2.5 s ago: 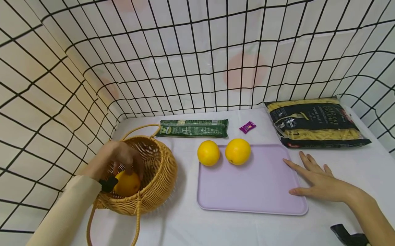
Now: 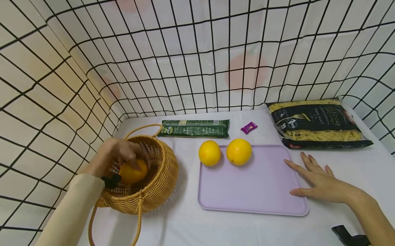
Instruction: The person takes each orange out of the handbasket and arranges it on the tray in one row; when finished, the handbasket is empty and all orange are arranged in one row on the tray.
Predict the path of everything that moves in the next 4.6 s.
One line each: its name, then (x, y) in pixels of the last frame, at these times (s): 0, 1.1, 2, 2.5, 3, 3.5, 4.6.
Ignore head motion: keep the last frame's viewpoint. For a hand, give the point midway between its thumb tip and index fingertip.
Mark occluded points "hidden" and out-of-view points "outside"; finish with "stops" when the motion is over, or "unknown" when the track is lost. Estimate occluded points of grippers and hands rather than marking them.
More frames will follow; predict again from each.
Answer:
orange: (133, 170) (146, 138) (242, 113) (277, 136) (288, 153) (280, 156) (273, 148)
left hand: (149, 168) (155, 131) (255, 105) (291, 131) (299, 148) (292, 151) (283, 139)

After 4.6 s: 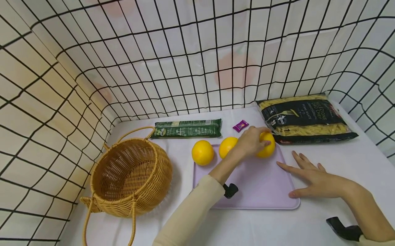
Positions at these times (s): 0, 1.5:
left hand: (272, 136) (226, 133)

